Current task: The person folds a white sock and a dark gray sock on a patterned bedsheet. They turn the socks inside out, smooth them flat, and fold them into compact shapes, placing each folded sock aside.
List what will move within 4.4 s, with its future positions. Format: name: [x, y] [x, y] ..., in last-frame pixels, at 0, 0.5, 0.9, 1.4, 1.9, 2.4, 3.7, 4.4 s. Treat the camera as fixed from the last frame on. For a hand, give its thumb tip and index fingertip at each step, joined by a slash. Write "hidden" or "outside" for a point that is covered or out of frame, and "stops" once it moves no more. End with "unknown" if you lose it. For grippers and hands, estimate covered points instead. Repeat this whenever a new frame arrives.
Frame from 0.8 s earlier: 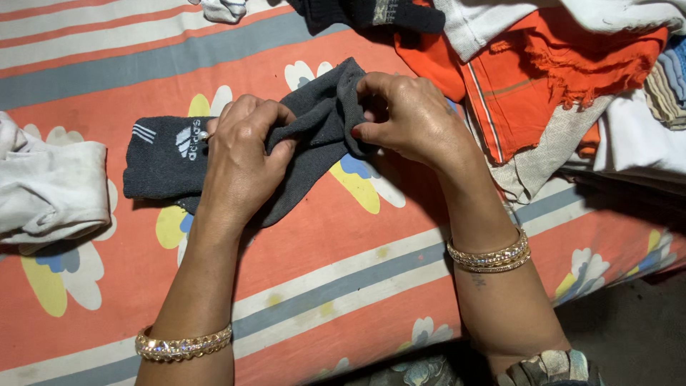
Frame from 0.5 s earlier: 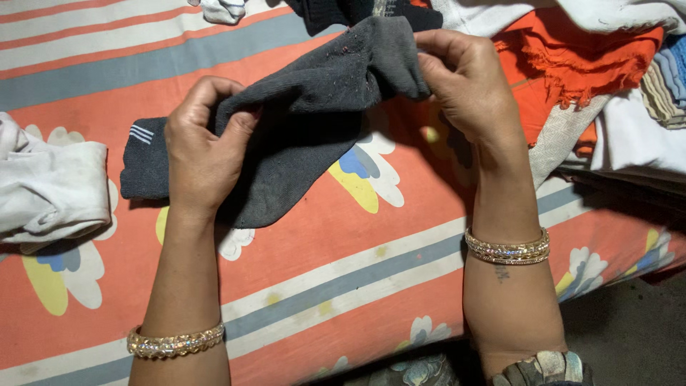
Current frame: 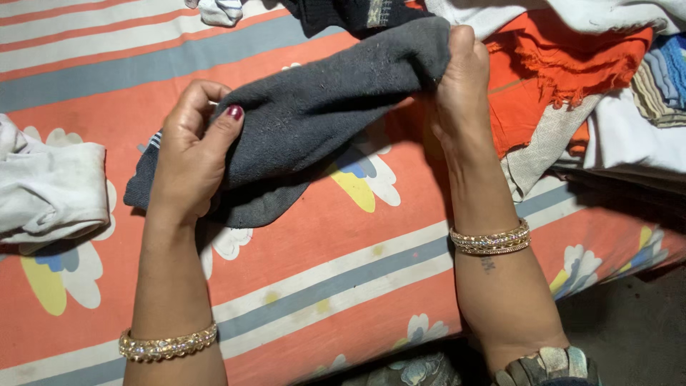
dark gray Adidas sock: [295, 118] [290, 129] [293, 125] [291, 141] [296, 127] [298, 147] [309, 172] [333, 249]
left hand: [239, 110]/[237, 106] [243, 118]/[242, 110] [249, 123]/[241, 105] [277, 160]/[282, 110] [220, 169]/[208, 157] [168, 163]/[161, 153] [246, 242]/[209, 170] outside/[224, 315]
right hand: [454, 27]/[427, 40] [396, 50]/[392, 52] [435, 54]/[435, 29] [327, 136]/[320, 84] [345, 97]/[347, 85] [361, 84]/[366, 78] [407, 144]/[405, 139] [479, 216]/[479, 182]

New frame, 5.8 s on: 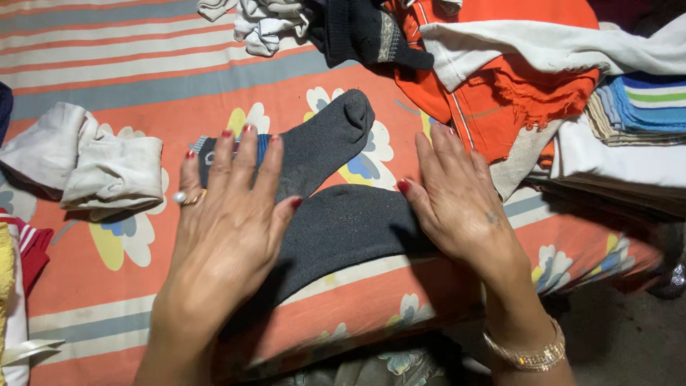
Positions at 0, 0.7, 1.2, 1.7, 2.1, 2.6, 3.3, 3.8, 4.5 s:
navy blue glove: hidden outside outside outside [247, 11] [225, 48] stops
inside-out dark gray sock: hidden hidden hidden outside outside outside outside [294, 30] [316, 114]
left hand: [289, 206]/[268, 149] [320, 143]/[312, 116] outside/[303, 15] outside [221, 35]/[220, 28] outside outside [254, 39]/[272, 32] [283, 94]/[268, 56]
right hand: [407, 186]/[427, 137] [325, 120]/[328, 84] [320, 125]/[325, 87] [320, 124]/[325, 85] [316, 126]/[320, 88] [320, 122]/[323, 84] [317, 118]/[322, 81] [384, 55]/[365, 56] [385, 48]/[394, 28]

